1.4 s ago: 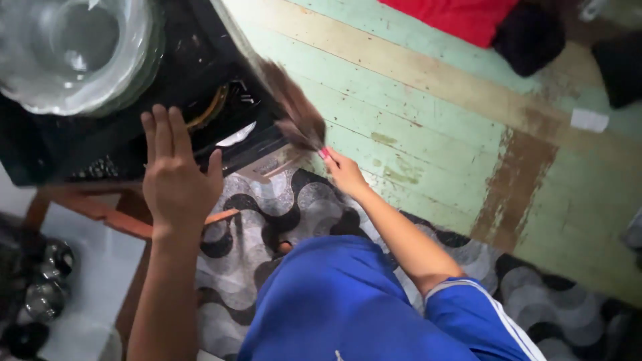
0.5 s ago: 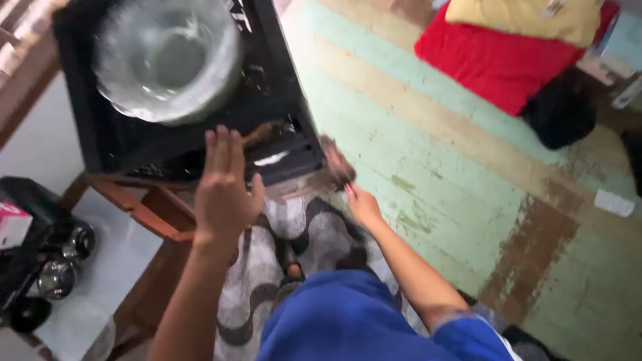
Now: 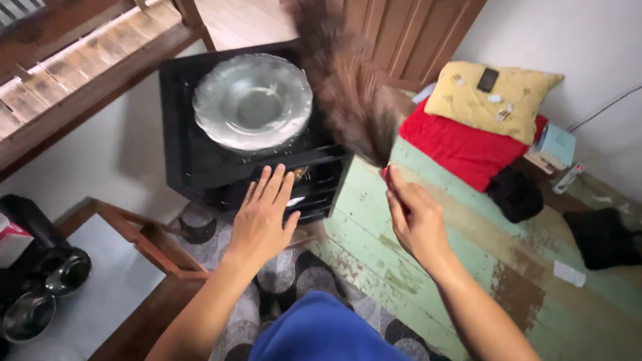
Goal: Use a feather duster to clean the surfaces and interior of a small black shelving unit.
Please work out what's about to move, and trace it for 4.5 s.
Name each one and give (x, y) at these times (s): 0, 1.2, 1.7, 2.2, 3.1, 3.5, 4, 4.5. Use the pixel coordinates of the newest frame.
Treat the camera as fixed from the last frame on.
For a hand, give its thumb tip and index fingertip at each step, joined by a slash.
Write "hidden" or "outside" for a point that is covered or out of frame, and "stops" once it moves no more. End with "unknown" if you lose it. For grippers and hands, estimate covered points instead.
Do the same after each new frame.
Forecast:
brown feather duster with red handle: (351, 100) (186, 97) (166, 163) (278, 114) (221, 152) (218, 147) (225, 137) (263, 121)
left hand: (296, 215)/(290, 174) (183, 224)/(159, 186) (180, 231)/(155, 193) (218, 217)/(202, 179) (227, 216)/(218, 184) stops
right hand: (386, 194)/(386, 170) (237, 168)/(226, 144) (250, 215)/(239, 186) (310, 212)/(307, 177) (292, 231)/(280, 202) (293, 225)/(281, 196) (294, 220)/(282, 189) (304, 211)/(294, 180)

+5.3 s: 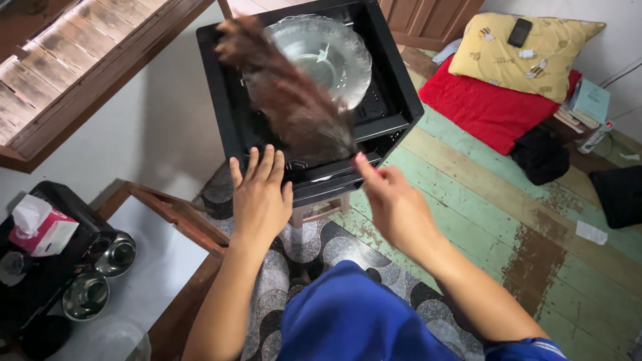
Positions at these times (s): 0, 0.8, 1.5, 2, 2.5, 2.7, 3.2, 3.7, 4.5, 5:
brown feather duster with red handle: (296, 102) (389, 88) (221, 127) (273, 144) (259, 128) (245, 111) (265, 119) (219, 153) (229, 139) (244, 155)
left hand: (290, 186)/(281, 153) (290, 185)/(281, 152) (287, 211)/(283, 200) (295, 228)/(279, 199) (282, 211)/(262, 182) (291, 206)/(266, 174) (281, 216)/(263, 179) (247, 212)/(232, 190) (259, 198)/(253, 179) (256, 198)/(256, 191)
right hand: (369, 188)/(359, 158) (428, 193)/(427, 156) (311, 242)/(302, 199) (366, 169)/(369, 130) (365, 171)/(368, 132) (366, 172)/(367, 133) (366, 173)/(363, 134) (366, 170)/(365, 132) (326, 174)/(321, 143) (318, 177)/(318, 148)

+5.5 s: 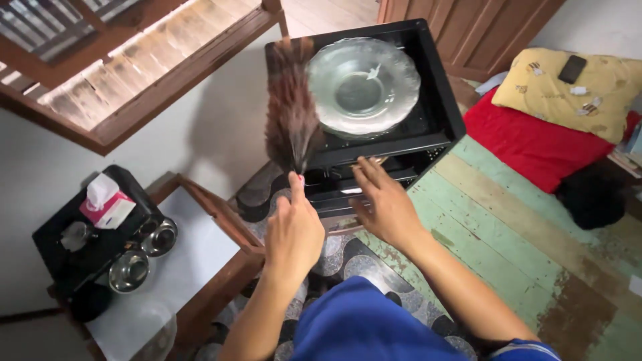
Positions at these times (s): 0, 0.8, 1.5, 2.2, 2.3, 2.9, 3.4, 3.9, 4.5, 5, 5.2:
brown feather duster with red handle: (293, 115) (308, 93) (316, 103) (361, 78) (414, 64) (470, 129) (321, 147) (456, 187) (374, 207) (313, 188) (324, 190)
left hand: (303, 203)/(294, 174) (303, 197)/(301, 170) (308, 183)/(301, 163) (306, 187)/(299, 166) (306, 187)/(298, 166) (304, 185)/(296, 164) (287, 187)/(295, 168) (277, 187)/(295, 164) (291, 185)/(294, 156) (285, 183)/(289, 156) (284, 182)/(288, 157)
right hand: (351, 202)/(351, 171) (376, 199)/(371, 157) (376, 171)/(367, 144) (400, 154)/(393, 128) (429, 145)/(429, 118) (496, 231)/(500, 200) (388, 233)/(380, 204) (541, 261)/(535, 229) (448, 256)/(439, 233) (330, 223)/(327, 201) (345, 225)/(342, 202)

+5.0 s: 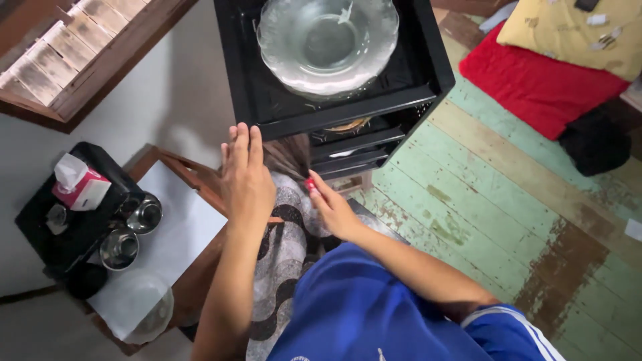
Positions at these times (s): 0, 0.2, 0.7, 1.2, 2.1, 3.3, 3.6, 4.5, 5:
brown feather duster with red handle: (293, 158) (305, 160) (393, 128) (310, 150) (340, 146) (365, 182) (330, 174) (346, 163) (389, 163)
left hand: (256, 158)/(255, 127) (254, 157)/(255, 129) (254, 160)/(251, 131) (251, 159)/(251, 132) (255, 156)/(256, 129) (290, 182)/(283, 143) (316, 223)/(315, 186) (336, 218)/(340, 183) (333, 219)/(336, 185)
right hand: (313, 195)/(310, 172) (329, 197)/(325, 172) (392, 159)/(400, 141) (330, 188)/(328, 159) (359, 197)/(360, 173) (402, 223)/(395, 209) (358, 206)/(354, 191) (369, 189)/(365, 176) (402, 196)/(402, 188)

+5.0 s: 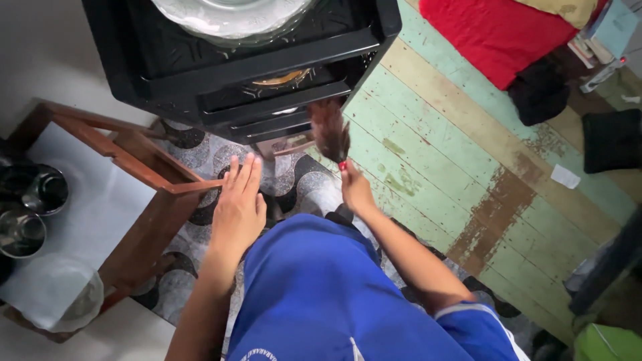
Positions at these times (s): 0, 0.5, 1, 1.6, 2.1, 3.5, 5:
brown feather duster with red handle: (331, 132) (292, 149) (396, 182) outside outside (363, 73) (170, 39)
left hand: (258, 200)/(259, 162) (260, 196)/(262, 157) (237, 181)/(238, 154) (178, 106)/(155, 87) (180, 113)/(156, 95) (178, 117)/(160, 93) (161, 112)/(118, 77)
right hand: (343, 169)/(345, 160) (326, 193)/(322, 177) (421, 213)/(422, 202) (345, 123)/(330, 91) (272, 105)/(252, 68) (427, 172)/(428, 132) (285, 152)/(265, 117)

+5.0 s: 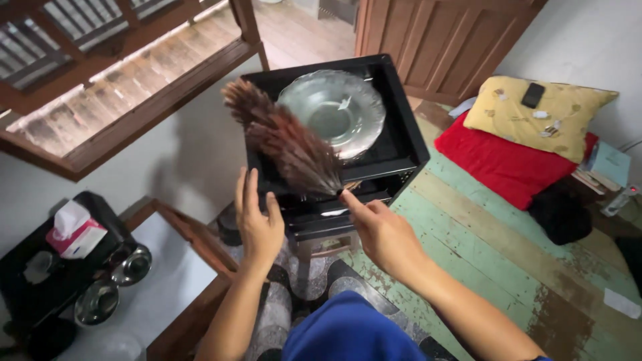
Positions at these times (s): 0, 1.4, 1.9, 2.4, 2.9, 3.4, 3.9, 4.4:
brown feather duster with red handle: (291, 145) (303, 120) (316, 124) (295, 125) (278, 129) (314, 137) (392, 111) (420, 135)
left hand: (270, 190)/(254, 166) (271, 198)/(260, 180) stops
right hand: (356, 218)/(344, 193) (364, 184)/(356, 160) (377, 191)/(369, 166) (362, 190)/(350, 166) (348, 194)/(335, 172) (378, 210)/(370, 185) (418, 198)/(417, 177) (449, 232)/(450, 205)

